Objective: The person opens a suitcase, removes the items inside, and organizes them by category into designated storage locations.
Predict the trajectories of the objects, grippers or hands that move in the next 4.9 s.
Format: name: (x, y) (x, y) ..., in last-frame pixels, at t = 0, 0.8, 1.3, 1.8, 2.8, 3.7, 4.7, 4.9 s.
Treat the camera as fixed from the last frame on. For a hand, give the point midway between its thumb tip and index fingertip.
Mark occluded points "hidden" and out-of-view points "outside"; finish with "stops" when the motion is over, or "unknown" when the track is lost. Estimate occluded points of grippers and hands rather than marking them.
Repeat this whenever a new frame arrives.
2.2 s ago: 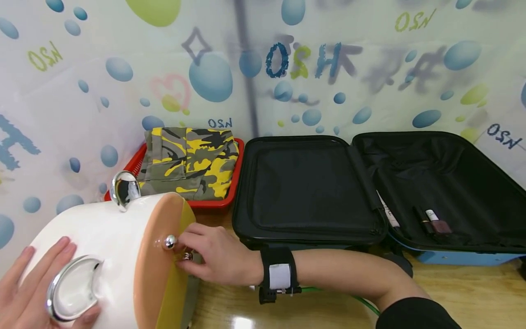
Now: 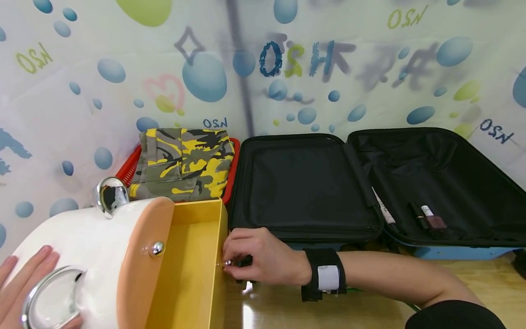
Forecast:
pale pink cosmetic tube: (384, 208) (384, 208) (384, 208) (339, 218) (182, 252) (185, 288) (203, 280) (203, 280)
right hand: (231, 267) (369, 174) (381, 194) unknown

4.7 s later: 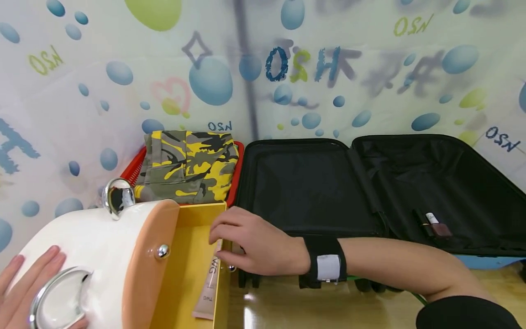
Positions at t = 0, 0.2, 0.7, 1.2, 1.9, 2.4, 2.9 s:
yellow drawer: (194, 269) (194, 269) (193, 269) (181, 274) (166, 274) stops
left hand: (88, 287) (89, 288) (87, 289) (90, 285) (81, 291) (77, 293) (75, 291)
right hand: (219, 252) (234, 254) (229, 267) (197, 271) (184, 276) (190, 285) (191, 288)

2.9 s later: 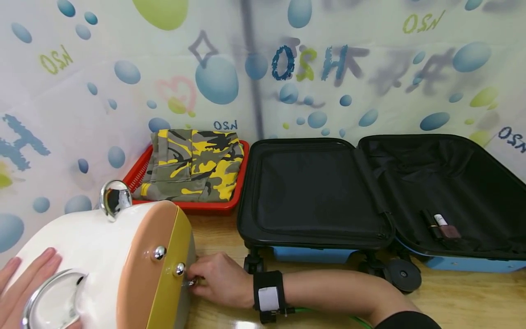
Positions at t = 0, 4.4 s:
gray-green drawer: (184, 296) (196, 288)
mauve bottle with white cap: (447, 228) (427, 216)
left hand: (83, 287) (63, 290)
right hand: (196, 287) (426, 217)

